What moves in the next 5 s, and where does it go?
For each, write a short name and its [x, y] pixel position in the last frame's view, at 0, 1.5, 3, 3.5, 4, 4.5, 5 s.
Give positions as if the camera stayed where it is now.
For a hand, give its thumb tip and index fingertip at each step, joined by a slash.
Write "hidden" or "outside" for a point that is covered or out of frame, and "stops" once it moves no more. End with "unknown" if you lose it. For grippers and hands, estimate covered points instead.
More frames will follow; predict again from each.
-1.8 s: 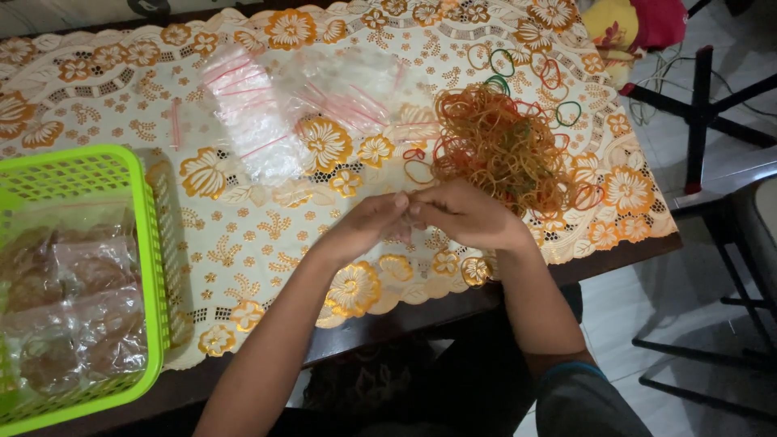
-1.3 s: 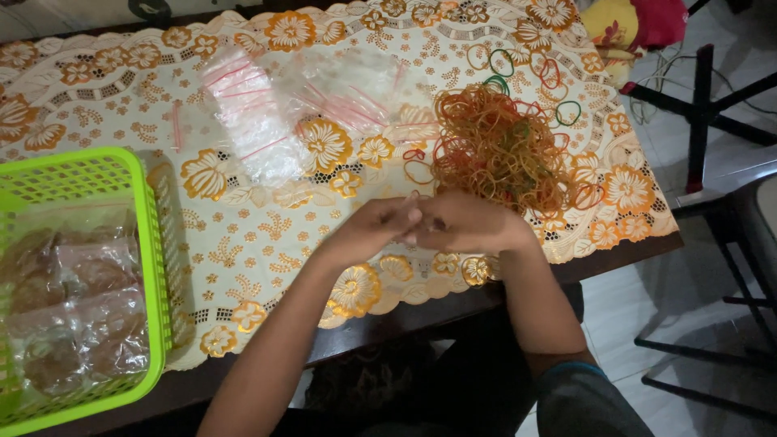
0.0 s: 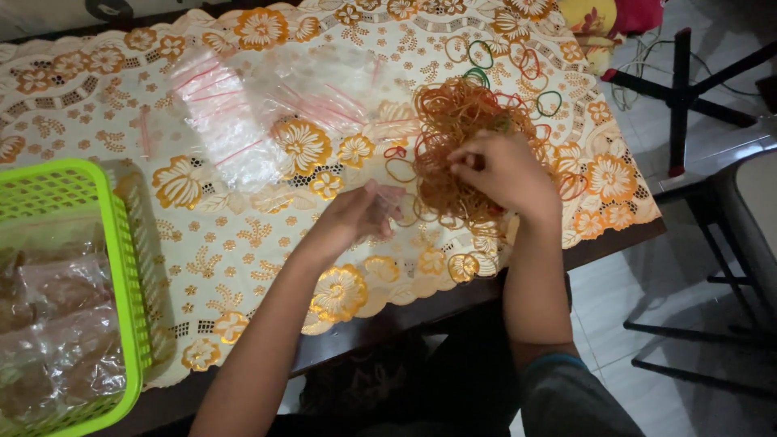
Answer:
small clear zip bag: [379, 206] [360, 200] [365, 207] [372, 214] [379, 220] stops
small bunch of orange rubber bands: [447, 166] [398, 181] [399, 208] [388, 196] hidden hidden hidden
left hand: [373, 178]/[406, 196] [329, 165]/[393, 177] [349, 175]/[405, 191] [369, 186]/[399, 192] [393, 196]/[410, 207] [391, 199]/[408, 197] [393, 197]/[407, 206]
right hand: [454, 172]/[449, 163] [411, 179]/[403, 161] [407, 218]/[402, 223] [390, 190]/[386, 189] [382, 224]/[378, 230] [386, 233]/[384, 229] [375, 239]/[384, 235]

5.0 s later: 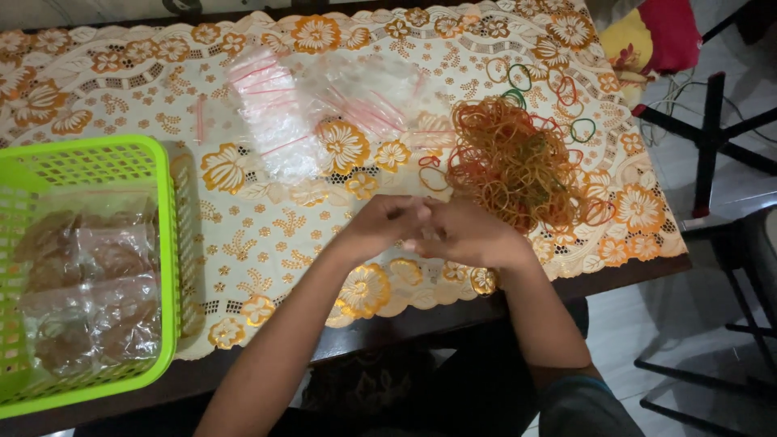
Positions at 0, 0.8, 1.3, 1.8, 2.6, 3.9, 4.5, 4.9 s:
small clear zip bag: [415, 225] [409, 213] [409, 213] [410, 210] [396, 201] [397, 205] [393, 205] [403, 210]
small bunch of orange rubber bands: hidden hidden hidden [469, 187] [427, 197] [416, 220] [426, 215] [421, 229]
left hand: [430, 204]/[441, 214] [408, 183]/[432, 197] [407, 183]/[433, 198] [407, 180]/[434, 191] [377, 177]/[429, 190] [381, 179]/[423, 204] [375, 177]/[423, 191] [391, 188]/[431, 204]
right hand: [408, 243]/[414, 240] [491, 194]/[489, 185] [475, 192]/[473, 189] [468, 187]/[473, 184] [443, 199]/[433, 180] [424, 231]/[420, 227] [436, 209]/[423, 216] [424, 236]/[414, 239]

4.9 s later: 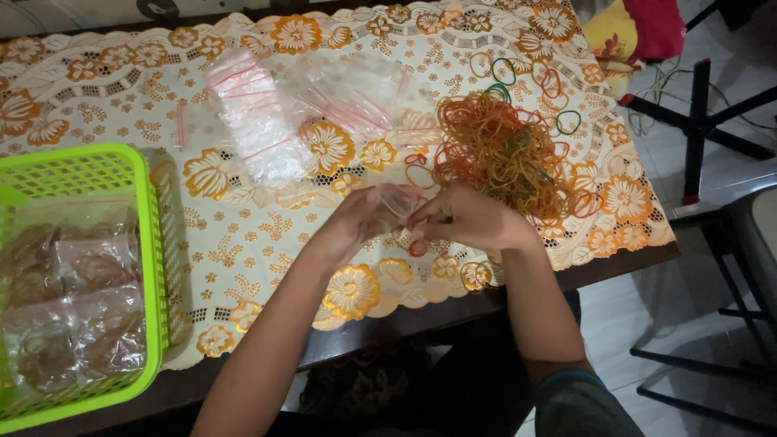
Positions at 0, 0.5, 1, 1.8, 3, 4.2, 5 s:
small clear zip bag: [388, 208] [387, 206] [400, 215] [405, 219] [397, 208] [393, 203] [387, 201]
small bunch of orange rubber bands: [407, 226] [413, 213] [408, 200] hidden hidden hidden hidden
small bunch of orange rubber bands: hidden hidden hidden hidden [444, 188] [435, 184] [421, 187]
left hand: [374, 186]/[416, 201] [373, 178]/[413, 191] [408, 197]/[423, 210] [420, 206]/[432, 195] [391, 177]/[418, 192] [383, 169]/[417, 184] [377, 165]/[410, 173]
right hand: [410, 233]/[401, 236] [424, 216]/[418, 220] [411, 206]/[396, 207] [412, 230]/[404, 219] [443, 194]/[447, 188] [437, 182]/[434, 180] [432, 199]/[432, 189]

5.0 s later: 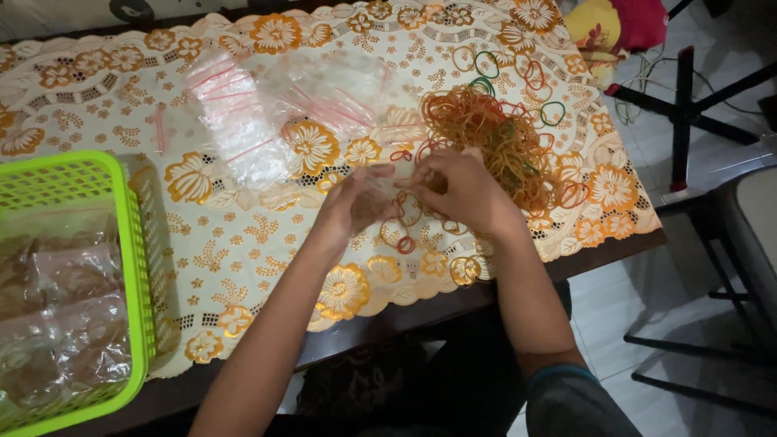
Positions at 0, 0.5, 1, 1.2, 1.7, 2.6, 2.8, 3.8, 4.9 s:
small clear zip bag: [373, 200] [372, 200] [367, 202] [356, 200] [379, 204] [398, 212] [404, 222] [401, 216] [385, 208]
small bunch of orange rubber bands: [407, 185] [406, 192] [404, 203] [397, 207] [418, 197] [404, 199] hidden hidden hidden
left hand: [360, 164]/[395, 171] [350, 166]/[399, 173] [348, 170]/[396, 182] [329, 162]/[388, 167] [368, 179]/[405, 181] [401, 205]/[413, 190] [408, 213]/[417, 196] [398, 190]/[415, 200] [391, 192]/[395, 184]
right hand: [418, 196]/[418, 186] [426, 189]/[418, 170] [420, 197]/[411, 163] [410, 209]/[391, 192] [422, 209]/[414, 205] [417, 214]/[389, 191] [400, 244]/[395, 228] [393, 230]/[386, 223] [408, 198]/[403, 190]

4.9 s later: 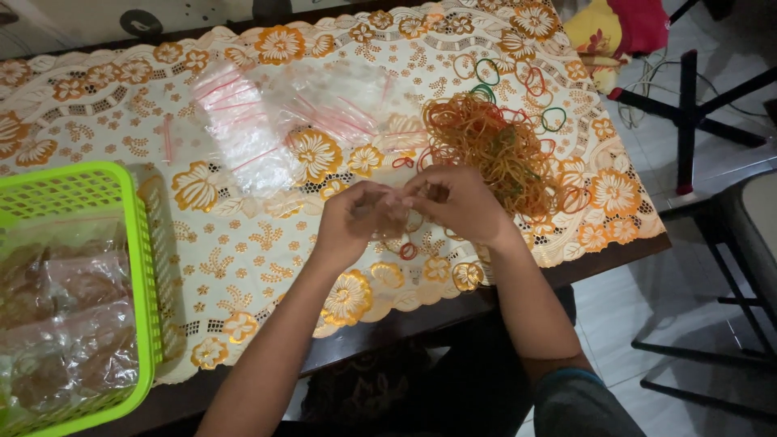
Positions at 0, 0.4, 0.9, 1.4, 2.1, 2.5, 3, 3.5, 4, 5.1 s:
small clear zip bag: [386, 215] [388, 212] [390, 214] [389, 215] [389, 213] [389, 213] [395, 216] [396, 214] [398, 209] [404, 216]
left hand: [391, 198]/[396, 190] [391, 195]/[393, 191] [392, 200]/[394, 195] [390, 207]/[393, 199] [393, 205]/[392, 199] [385, 202]/[387, 196] [384, 199]/[386, 191] [380, 194]/[384, 191] [374, 190]/[378, 188] [392, 201]/[394, 225]
right hand: [408, 205]/[404, 197] [407, 198]/[401, 176] [411, 198]/[405, 197] [406, 199]/[402, 197] [407, 198]/[400, 196] [408, 203]/[402, 196] [405, 196]/[399, 194] [406, 192]/[405, 188] [392, 197]/[379, 194] [400, 193]/[403, 208]

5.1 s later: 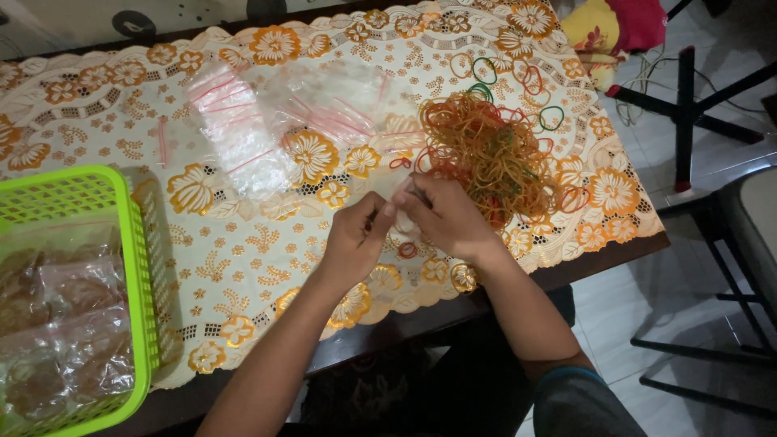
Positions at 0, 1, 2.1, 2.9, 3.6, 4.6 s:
small clear zip bag: [402, 218] [402, 212] [401, 212] [397, 204] [399, 202] [386, 215]
left hand: [389, 203]/[391, 227] [385, 199]/[388, 206] [387, 202]/[385, 201] [374, 197]/[375, 195] [378, 194]/[378, 192] [389, 205]/[391, 201]
right hand: [397, 195]/[400, 210] [400, 195]/[392, 202] [400, 194]/[398, 190] [408, 191]/[403, 187] [417, 190]/[413, 180] [404, 201]/[398, 199]

